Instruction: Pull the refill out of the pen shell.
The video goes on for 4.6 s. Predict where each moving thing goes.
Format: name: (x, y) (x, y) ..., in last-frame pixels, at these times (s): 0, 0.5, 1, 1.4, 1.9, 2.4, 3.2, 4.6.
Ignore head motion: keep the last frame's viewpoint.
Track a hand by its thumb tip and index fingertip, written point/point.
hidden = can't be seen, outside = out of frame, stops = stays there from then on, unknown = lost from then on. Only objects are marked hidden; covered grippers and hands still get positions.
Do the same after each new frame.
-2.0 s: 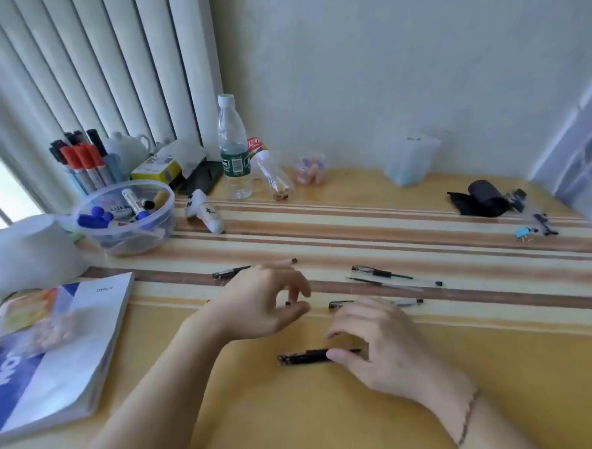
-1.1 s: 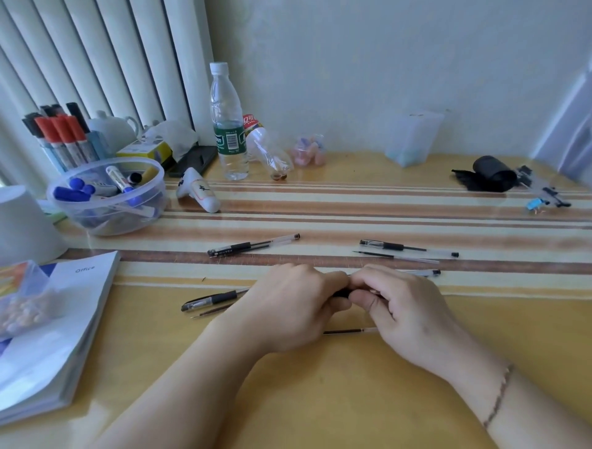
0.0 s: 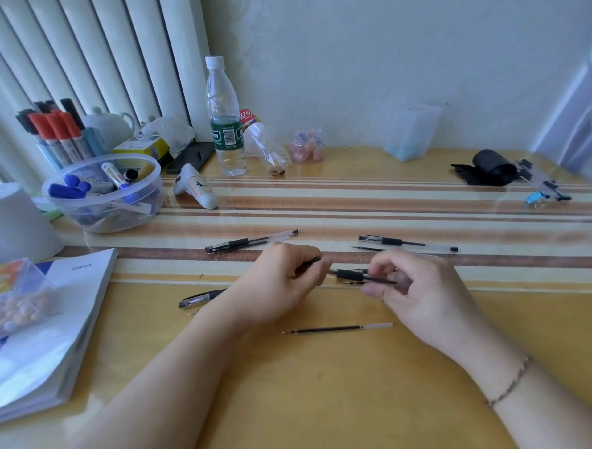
clear gel pen with black grip: (359, 277) (418, 258) (412, 275) (387, 301) (392, 290) (416, 252) (409, 269) (380, 279)
thin black ink refill: hidden (324, 253) (372, 289) (341, 316) stops
thin black ink refill: (337, 329) (337, 329) (337, 329) (337, 329) (355, 303) (360, 287) (340, 266) hidden
left hand: (330, 258)/(308, 285) (295, 253)/(294, 260) (315, 280)/(311, 283) (333, 293)/(329, 297) (343, 293)/(338, 299) (330, 289)/(322, 296) (309, 254)/(308, 264) (348, 271)/(349, 260)
right hand: (362, 283)/(370, 281) (411, 268)/(406, 262) (396, 285)/(413, 295) (367, 313)/(373, 309) (383, 297)/(386, 298) (412, 247)/(402, 251) (392, 266)/(374, 265) (366, 280)/(352, 258)

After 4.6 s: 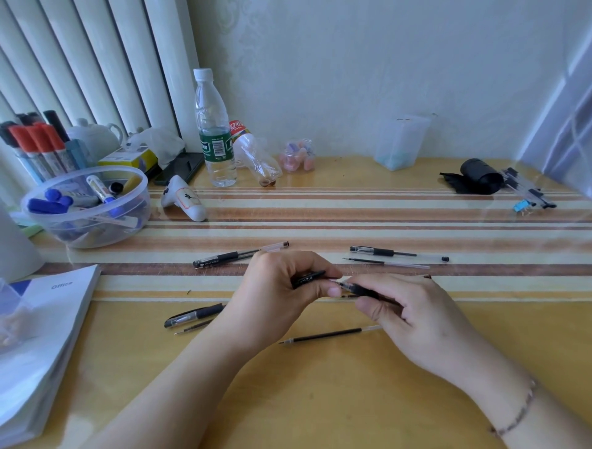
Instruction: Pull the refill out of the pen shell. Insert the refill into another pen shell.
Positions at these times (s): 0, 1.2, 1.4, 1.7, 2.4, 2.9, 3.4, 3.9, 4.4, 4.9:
clear gel pen with black grip: (372, 293) (360, 302) (366, 304) (356, 299) (366, 279) (352, 296) (332, 323) (337, 300) stops
clear gel pen with black grip: (370, 287) (370, 287) (370, 287) (370, 287) (370, 287) (370, 287) (370, 287) (372, 278) (352, 278) (362, 280)
left hand: (339, 286)/(340, 275) (338, 295)/(339, 294) (338, 295)/(337, 300) (340, 290)/(338, 286) (308, 269)/(324, 263) (325, 294)/(344, 271) (331, 301)/(337, 297) (330, 285)/(335, 276) (336, 283)/(338, 280) (335, 276)/(335, 281)
right hand: (357, 295)/(343, 272) (354, 313)/(369, 309) (361, 313)/(375, 327) (365, 296)/(363, 328) (377, 288)/(367, 276) (365, 306)/(355, 298) (348, 312)/(338, 299) (385, 279)/(382, 278) (361, 276)/(346, 273) (374, 274)/(366, 287)

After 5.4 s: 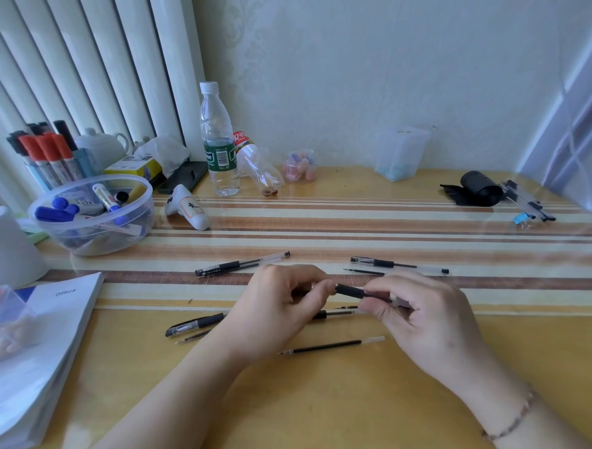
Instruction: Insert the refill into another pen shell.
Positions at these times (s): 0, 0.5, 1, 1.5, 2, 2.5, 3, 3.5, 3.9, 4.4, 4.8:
clear gel pen with black grip: (333, 313) (333, 313) (333, 313) (333, 313) (335, 314) (341, 347) stops
clear gel pen with black grip: (365, 294) (387, 297) (386, 301) (415, 301) (410, 293) (409, 303) (408, 294) (402, 305) (445, 267) (430, 278) (427, 281)
thin black ink refill: hidden hidden (342, 302) (362, 287) (376, 299) (371, 297) (376, 298) (371, 282) (381, 271) stops
thin black ink refill: (350, 307) (350, 307) (350, 307) (350, 307) (350, 307) (350, 307) (381, 302) (359, 302) (352, 267) (358, 265) (356, 275)
left hand: (331, 280)/(331, 300) (320, 271)/(311, 303) (326, 296)/(320, 314) (320, 281)/(314, 299) (323, 298)/(320, 306) (330, 316)/(332, 323) (338, 304)/(335, 297) (341, 306)/(338, 305) (312, 276)/(312, 281) (314, 271)/(314, 277) (314, 279)/(313, 284)
right hand: (363, 296)/(361, 292) (382, 299)/(399, 299) (383, 308)/(391, 301) (389, 303)/(372, 286) (391, 299)/(383, 289) (390, 311)/(396, 309) (393, 299)/(398, 306) (404, 313)/(381, 309) (425, 260)/(413, 281) (408, 273)/(389, 265) (407, 272)/(385, 269)

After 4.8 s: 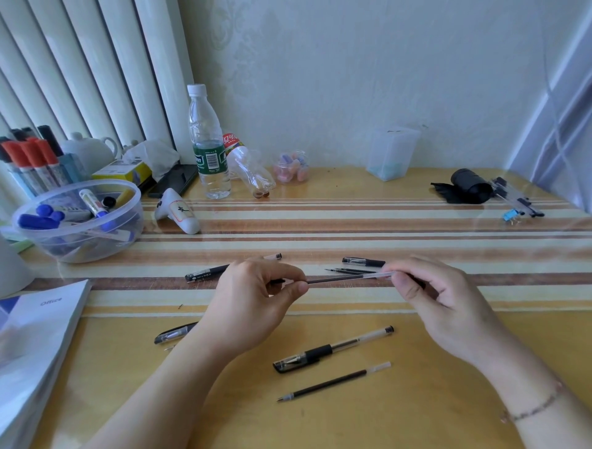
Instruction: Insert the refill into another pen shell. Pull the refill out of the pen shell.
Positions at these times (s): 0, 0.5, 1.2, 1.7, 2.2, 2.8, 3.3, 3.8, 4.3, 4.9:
clear gel pen with black grip: (416, 280) (359, 310) (344, 312) (351, 311) (346, 299) (358, 291) (353, 303) (380, 293) stops
thin black ink refill: (363, 272) (363, 272) (363, 272) (363, 272) (363, 272) (363, 272) (363, 272) (363, 272) (370, 275) (377, 277)
left hand: (304, 281)/(304, 286) (342, 314)/(332, 305) (328, 313)/(321, 306) (328, 309)/(320, 299) (331, 292)/(329, 278) (319, 286)/(320, 276) (332, 303)/(342, 283) (310, 289)/(308, 269) (290, 271)/(287, 261) (291, 272)/(289, 264)
right hand: (396, 272)/(375, 269) (354, 318)/(347, 302) (350, 308)/(355, 321) (347, 318)/(357, 321) (361, 302)/(362, 319) (369, 297)/(363, 292) (357, 309)/(355, 308) (391, 279)/(389, 274) (401, 279)/(401, 283) (400, 275)/(400, 281)

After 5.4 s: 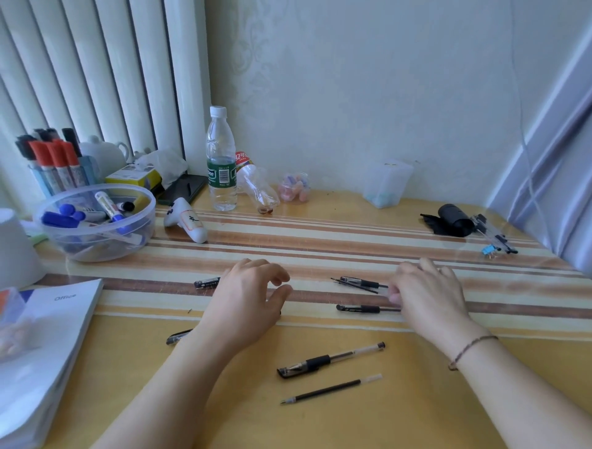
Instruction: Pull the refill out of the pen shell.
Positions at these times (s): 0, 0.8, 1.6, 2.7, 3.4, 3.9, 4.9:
clear gel pen with black grip: (183, 335) (252, 322) (286, 298) (311, 289) (319, 284) (358, 264) (331, 312)
thin black ink refill: hidden hidden hidden hidden hidden (275, 268) (288, 325)
left hand: (290, 282)/(289, 276) (246, 323)/(248, 315) (281, 299)/(282, 305) (277, 270)/(263, 305) (275, 280)/(276, 290) (248, 271)/(248, 285) (240, 298)/(243, 300)
right hand: (389, 292)/(387, 292) (279, 302)/(274, 299) (285, 292)/(280, 303) (298, 299)/(308, 284) (318, 293)/(324, 285) (358, 267)/(357, 267) (306, 329)/(300, 323)

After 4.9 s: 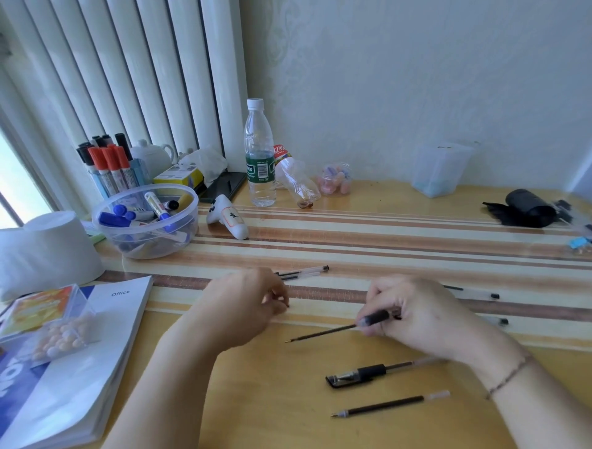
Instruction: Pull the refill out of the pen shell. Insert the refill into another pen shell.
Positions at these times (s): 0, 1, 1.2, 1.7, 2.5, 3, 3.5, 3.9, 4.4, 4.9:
clear gel pen with black grip: (385, 315) (389, 293) (385, 289) (381, 294) (389, 265) (378, 282) (361, 290) (366, 299) (353, 308) (347, 295)
thin black ink refill: (338, 330) (307, 354) stops
thin black ink refill: hidden (319, 282) (325, 285) (322, 287) (345, 217) hidden hidden hidden hidden hidden
left hand: (285, 297)/(288, 300) (300, 279)/(311, 282) (304, 283)/(314, 287) (301, 282)/(312, 286) (315, 251)/(315, 244) (327, 270)/(321, 266) (340, 290)/(333, 289) (338, 295)/(333, 291) (331, 299)/(328, 295) (332, 291)/(329, 294)
right hand: (358, 334)/(351, 327) (361, 286)/(352, 289) (359, 290)/(356, 289) (350, 296)/(350, 292) (370, 264)/(366, 261) (354, 280)/(347, 271) (349, 297)/(341, 284) (341, 307)/(343, 287) (345, 291)/(359, 312) (358, 285)/(358, 309)

